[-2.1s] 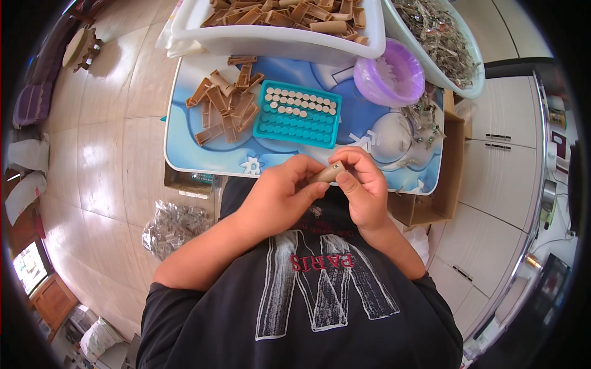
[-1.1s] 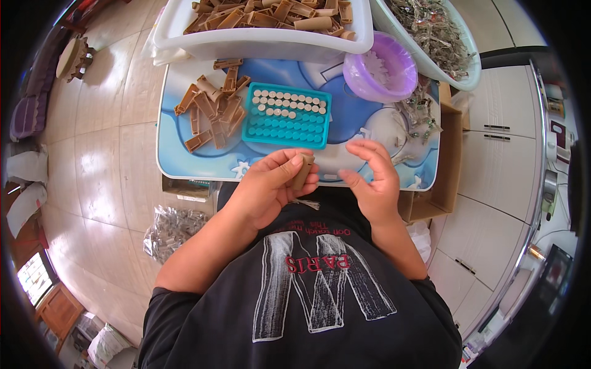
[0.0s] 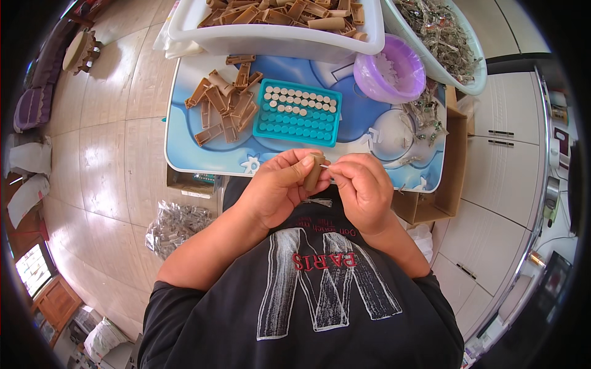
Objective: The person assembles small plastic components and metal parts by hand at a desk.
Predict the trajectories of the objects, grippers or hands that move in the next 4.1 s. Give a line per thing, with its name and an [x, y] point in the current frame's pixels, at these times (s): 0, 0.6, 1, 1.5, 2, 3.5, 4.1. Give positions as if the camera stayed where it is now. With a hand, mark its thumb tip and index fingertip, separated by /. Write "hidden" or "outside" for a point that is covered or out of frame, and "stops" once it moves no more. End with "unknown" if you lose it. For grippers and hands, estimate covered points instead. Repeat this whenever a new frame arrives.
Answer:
assembled tan cork-shaped LED light: [313, 173] [314, 174] [315, 175] [315, 175] [330, 177] hidden hidden
brown plastic battery housing half: hidden hidden hidden hidden hidden [289, 241] [330, 180]
bundled LED wire with switch board: hidden hidden hidden hidden hidden [405, 191] [349, 199]
left hand: [309, 155]/[322, 157] [311, 158]/[323, 161] [312, 158]/[322, 159] [313, 160]/[321, 159] [319, 186]/[316, 166] [288, 229]/[302, 226] [351, 182]/[350, 181]
right hand: [333, 173]/[338, 167] [332, 176]/[336, 170] [332, 175]/[338, 169] [327, 177]/[333, 167] [346, 181]/[343, 164] [403, 191]/[409, 181] [357, 182]/[349, 163]

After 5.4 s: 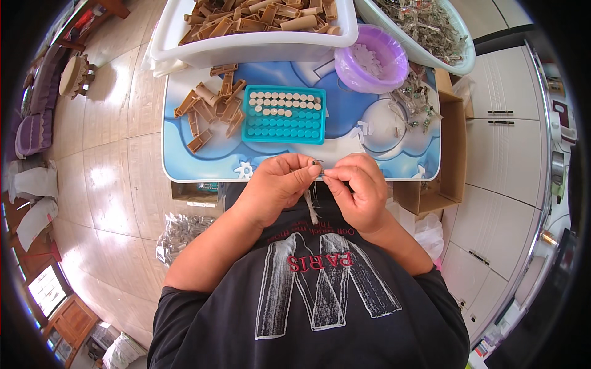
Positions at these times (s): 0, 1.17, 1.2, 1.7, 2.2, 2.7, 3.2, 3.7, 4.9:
brown plastic battery housing half: [309, 172] [304, 176] [304, 177] [292, 157] [287, 156] [289, 156] [288, 155] [287, 165] [272, 159]
bundled LED wire with switch board: [312, 198] [295, 202] [295, 203] [291, 195] [286, 186] [293, 194] [290, 196] [284, 199] [269, 193]
left hand: [314, 166]/[317, 169] [285, 140]/[312, 143] [290, 143]/[312, 143] [282, 141]/[287, 130] [275, 138]/[280, 127] [275, 138]/[279, 126] [278, 140]/[281, 129] [278, 146]/[282, 136] [263, 147]/[273, 142]
right hand: [327, 177]/[334, 173] [311, 161]/[317, 159] [311, 160]/[317, 159] [294, 183]/[307, 175] [300, 181]/[305, 172] [304, 180]/[302, 170] [297, 187]/[293, 171] [296, 191]/[294, 168] [299, 119]/[301, 115]

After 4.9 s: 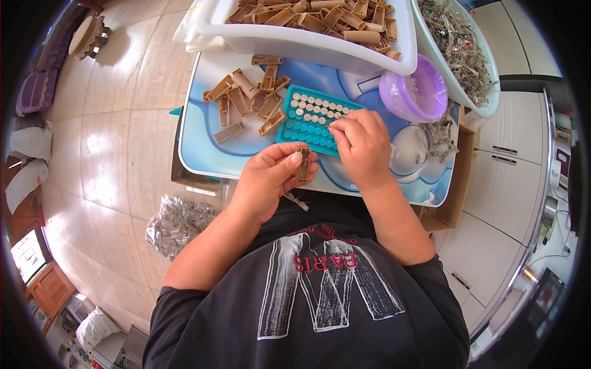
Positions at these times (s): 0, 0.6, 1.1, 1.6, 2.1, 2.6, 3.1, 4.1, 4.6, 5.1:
brown plastic battery housing half: [303, 165] [305, 157] [305, 157] [305, 156] [305, 156] [305, 155] [305, 158] [297, 170] [283, 172] [284, 165]
bundled LED wire with switch board: [295, 199] [297, 193] [298, 193] [298, 193] [298, 193] [298, 193] [299, 193] [288, 204] [279, 205] [282, 203]
silver button cell battery: [321, 120] [321, 120] [322, 126] [323, 133] [308, 147] [307, 148] hidden hidden hidden hidden
silver button cell battery: [314, 118] [314, 118] [314, 118] [314, 118] [314, 118] [316, 130] [309, 151] hidden hidden hidden
right hand: [335, 130]/[340, 126] [322, 151]/[329, 145] [327, 129]/[330, 121] [325, 137]/[333, 134] [315, 149]/[320, 143] [321, 134]/[328, 131] [314, 150]/[323, 147] [284, 122]/[281, 109] [257, 93]/[236, 75] [277, 81]/[269, 69]

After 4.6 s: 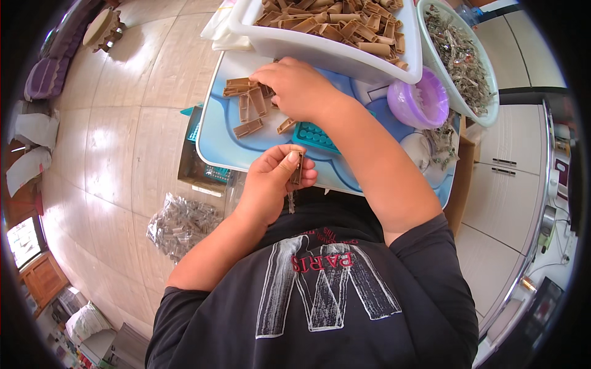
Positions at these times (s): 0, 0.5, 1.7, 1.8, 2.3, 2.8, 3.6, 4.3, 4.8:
brown plastic battery housing half: [296, 168] [299, 162] [339, 177] [340, 177] [348, 177] [347, 180] [347, 178] [357, 178] [374, 184]
tan rounded plastic cover half: hidden hidden [388, 163] [386, 167] [365, 180] [365, 179] [356, 178] [362, 176] [377, 182]
bundled LED wire with switch board: [291, 200] [295, 197] [325, 209] [327, 209] [333, 208] [329, 212] [335, 210] hidden hidden
left hand: [293, 151]/[302, 152] [295, 146]/[304, 144] [337, 156]/[349, 156] unknown
right hand: [275, 94]/[256, 75] [295, 84]/[289, 72] [394, 175]/[397, 155] [395, 176]/[399, 155] [370, 186]/[371, 155] [356, 199]/[368, 161] [345, 199]/[368, 161] [358, 194]/[373, 162] [389, 185]/[386, 167]

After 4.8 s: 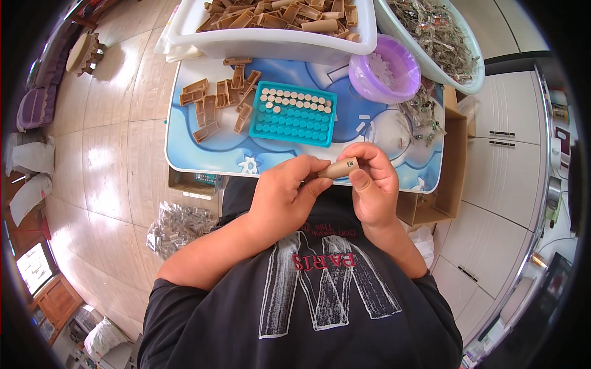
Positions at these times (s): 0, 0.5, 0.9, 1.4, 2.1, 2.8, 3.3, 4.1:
brown plastic battery housing half: [337, 171] [321, 178] [318, 176] [318, 172] [315, 171] [314, 167] [313, 170] [317, 172]
tan rounded plastic cover half: [339, 168] [323, 176] [319, 174] stops
small white plastic insulating tab: hidden hidden hidden [359, 162] [330, 163] [338, 162] [328, 165] [327, 164]
left hand: [327, 181]/[324, 165] [321, 170]/[330, 172] [318, 163]/[327, 161] [317, 157]/[326, 158] [313, 156]/[321, 156] [308, 152]/[320, 151] [305, 152]/[319, 150] [310, 154]/[327, 152]
right hand: [352, 171]/[348, 151] [340, 179]/[352, 148] [351, 175]/[371, 145] [361, 163]/[362, 157] [337, 171]/[341, 159] [344, 156]/[346, 153] [338, 163]/[341, 160] [331, 167]/[337, 161]

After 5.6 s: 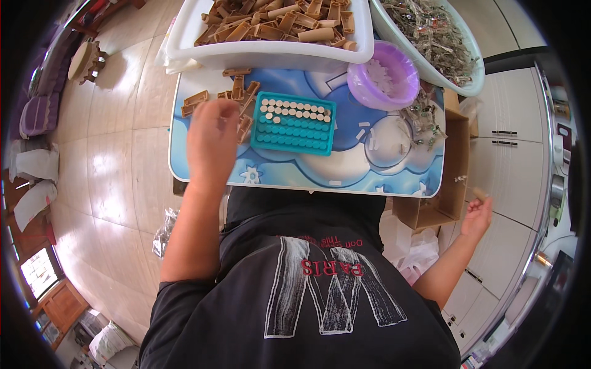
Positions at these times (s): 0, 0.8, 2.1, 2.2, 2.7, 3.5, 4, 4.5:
brown plastic battery housing half: [244, 128] [229, 126] [286, 150] [272, 144] [299, 175] [281, 168] [274, 166] [294, 170]
bundled LED wire with switch board: hidden [406, 153] [343, 201] [323, 198] [313, 197] [295, 195] [301, 202] [306, 205]
left hand: [239, 116]/[235, 108] [220, 117]/[230, 108] [309, 144]/[313, 149] [292, 138]/[297, 143] [316, 173]/[315, 177] [296, 160]/[302, 172] [268, 142]/[292, 148] [280, 148]/[312, 146]
right hand: [488, 198]/[481, 194] [406, 154]/[412, 149] [344, 152]/[335, 163] [349, 179]/[342, 185] [340, 213]/[344, 202] [313, 171]/[317, 161] [313, 167]/[315, 163] [306, 160]/[306, 156]

